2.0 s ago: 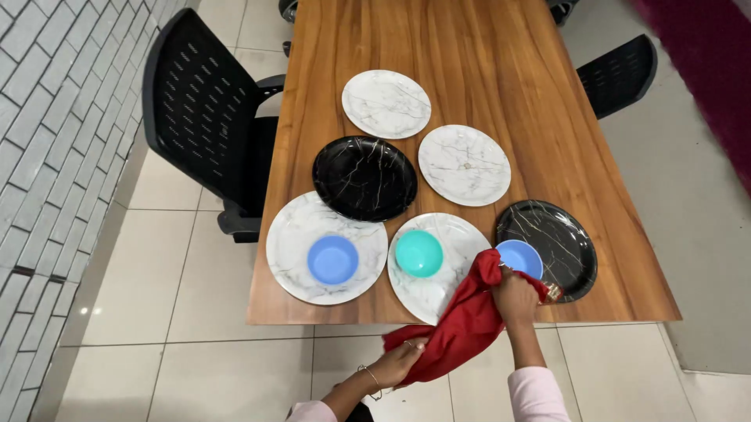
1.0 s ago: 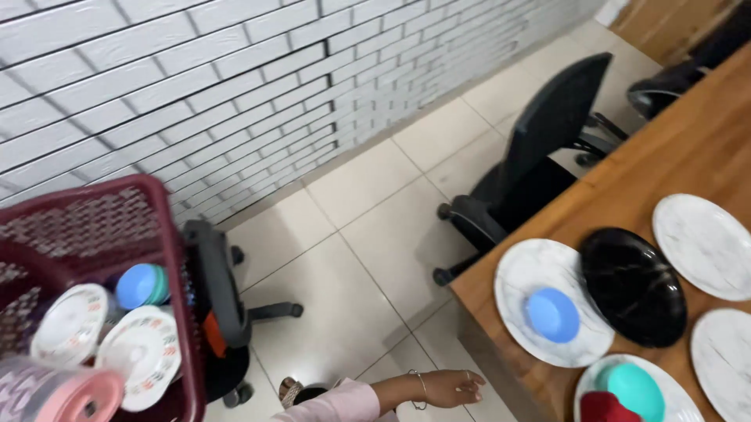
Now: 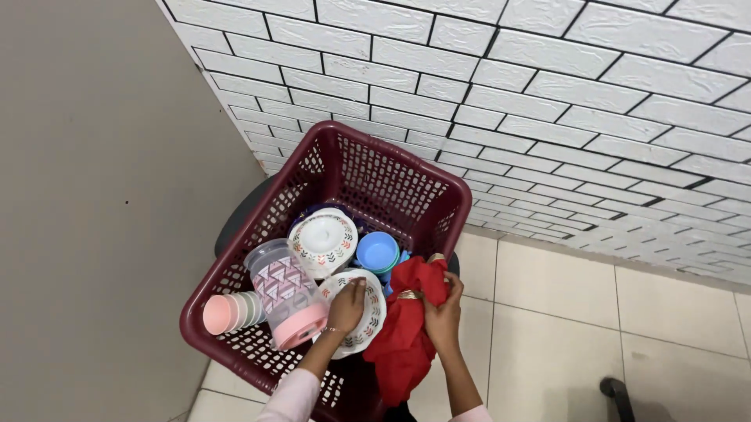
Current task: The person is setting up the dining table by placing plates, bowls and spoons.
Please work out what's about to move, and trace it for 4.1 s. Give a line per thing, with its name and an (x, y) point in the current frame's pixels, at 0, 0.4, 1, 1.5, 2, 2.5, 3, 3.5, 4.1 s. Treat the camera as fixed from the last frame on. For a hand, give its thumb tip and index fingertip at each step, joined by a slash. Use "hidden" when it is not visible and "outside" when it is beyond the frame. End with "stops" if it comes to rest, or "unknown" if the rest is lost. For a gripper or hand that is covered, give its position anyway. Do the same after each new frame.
red cloth with gold trim: (407, 328) (406, 311) (401, 309) (407, 301) (404, 340) (361, 368) (390, 380) (386, 384) (395, 388)
blue plastic bowl: (377, 251) (374, 253) (379, 272) (377, 279) (374, 276) (386, 282) (373, 288) (362, 287) (392, 306)
left hand: (364, 284)/(369, 282) (382, 278)/(380, 273) (372, 270)/(377, 262) (351, 271)/(369, 264) (356, 271)/(377, 266) (348, 267)/(367, 254) (353, 280)/(359, 265) (337, 283)/(339, 270) (364, 296)/(372, 283)
right hand: (423, 292)/(445, 272) (421, 267)/(424, 252) (389, 248)/(392, 227) (406, 250)/(403, 257) (370, 318)/(372, 281) (353, 318)/(359, 294) (375, 334)/(370, 323) (369, 338)/(365, 323) (404, 349)/(388, 330)

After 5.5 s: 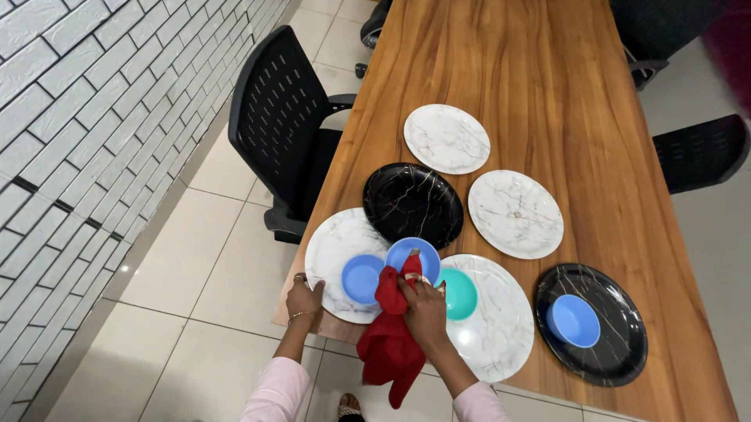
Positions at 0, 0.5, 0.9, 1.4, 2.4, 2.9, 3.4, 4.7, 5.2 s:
red cloth with gold trim: (391, 340) (383, 314) (384, 311) (386, 313) outside outside outside outside outside
blue plastic bowl: (413, 261) (405, 223) (405, 218) stops
large white marble plate: (356, 265) (336, 290) (336, 289) (338, 285) (334, 279) stops
left hand: (324, 282)/(307, 280) (292, 304)/(278, 300) (291, 301)/(276, 298) (301, 298)/(276, 288) outside outside outside outside outside
right hand: (409, 301)/(398, 277) (398, 247)/(391, 230) (395, 241)/(393, 221) (398, 251)/(401, 227) outside outside outside outside outside

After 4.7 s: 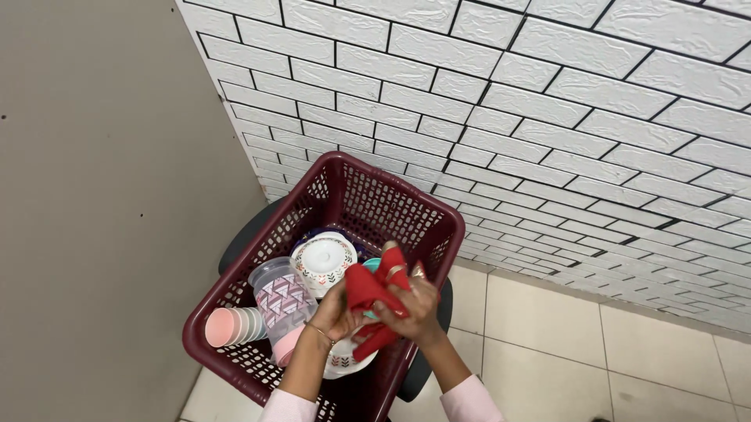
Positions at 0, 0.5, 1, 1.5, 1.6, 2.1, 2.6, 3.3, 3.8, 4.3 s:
red cloth with gold trim: (375, 295) (388, 318) (376, 319) (380, 325) (382, 322) (396, 331) outside outside outside outside
teal plastic bowl: (368, 309) (377, 289) (376, 286) (386, 281) (379, 296) (400, 301) (509, 398) outside outside outside
left hand: (347, 271)/(370, 278) (365, 278)/(368, 264) (368, 279)/(365, 264) (359, 275)/(358, 270) (358, 274)/(365, 276) (375, 293)/(381, 289) (493, 371)/(493, 378) outside outside outside
right hand: (386, 287)/(398, 281) (379, 305)/(381, 296) (369, 316)/(373, 304) (373, 329)/(384, 320) (377, 335)/(385, 325) (401, 350)/(400, 343) outside outside outside outside

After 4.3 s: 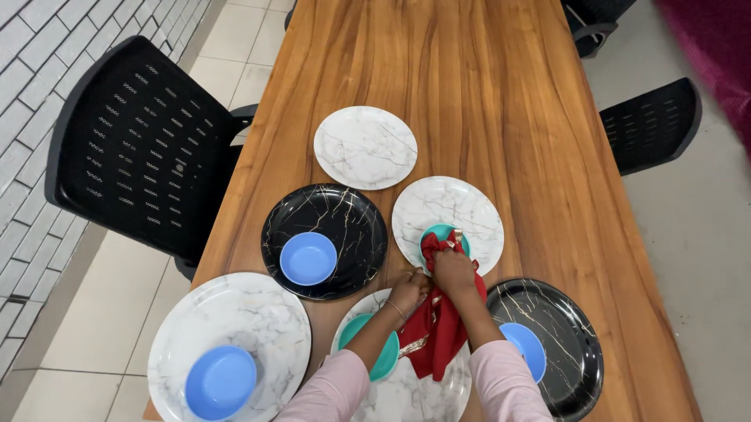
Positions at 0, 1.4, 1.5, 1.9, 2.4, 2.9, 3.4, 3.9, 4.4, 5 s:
red cloth with gold trim: (441, 316) outside outside outside outside outside outside outside outside outside
left hand: (420, 270)/(426, 279) outside outside outside outside outside outside outside outside outside
right hand: (438, 266)/(440, 262) outside outside outside outside outside outside outside outside outside

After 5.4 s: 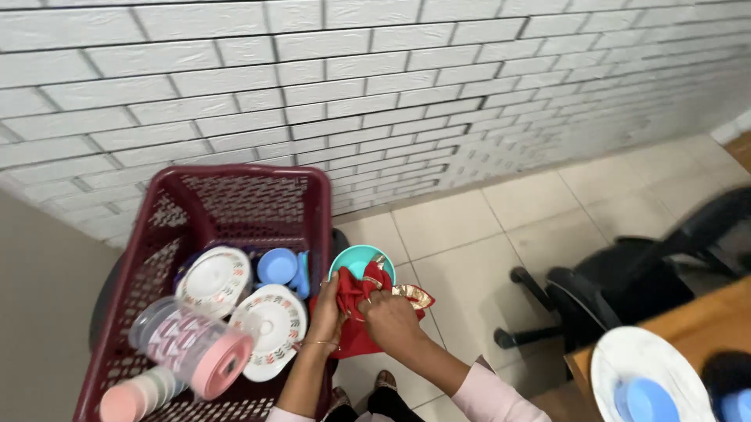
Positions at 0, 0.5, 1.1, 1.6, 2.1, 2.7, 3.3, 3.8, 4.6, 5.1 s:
red cloth with gold trim: (364, 305) (543, 365) outside outside outside outside outside (680, 380) (651, 413) (652, 409)
teal plastic bowl: (360, 268) (547, 327) outside outside outside outside outside stops
left hand: (337, 274)/(349, 274) (517, 308)/(522, 317) outside outside (631, 399)/(622, 417) (659, 406)/outside (738, 404)/outside (685, 398)/(678, 394) (640, 414)/(639, 416) outside
right hand: (371, 319)/(370, 314) (525, 372)/(527, 369) outside outside outside outside outside outside/(703, 405) outside outside

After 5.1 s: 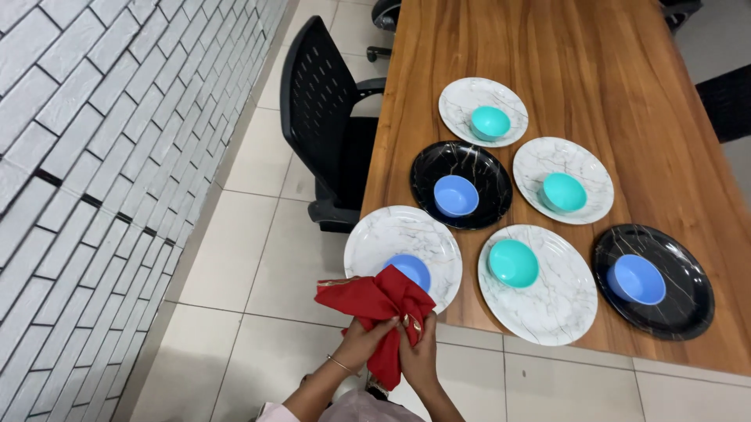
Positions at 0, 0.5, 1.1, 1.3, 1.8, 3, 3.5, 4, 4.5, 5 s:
red cloth with gold trim: (378, 311) (313, 312) outside outside outside outside hidden hidden hidden hidden
left hand: (397, 326)/(399, 317) (327, 312)/(323, 302) outside outside outside outside (345, 277)/(340, 269) (350, 245)/(347, 253) (366, 180)/(365, 188) (412, 209)/(404, 212)
right hand: (402, 323)/(415, 305) (360, 319)/(367, 284) outside outside outside (342, 380)/(347, 365) (447, 311)/(450, 306) (467, 314)/(462, 314) (416, 259)/(414, 261) (414, 244)/(414, 244)

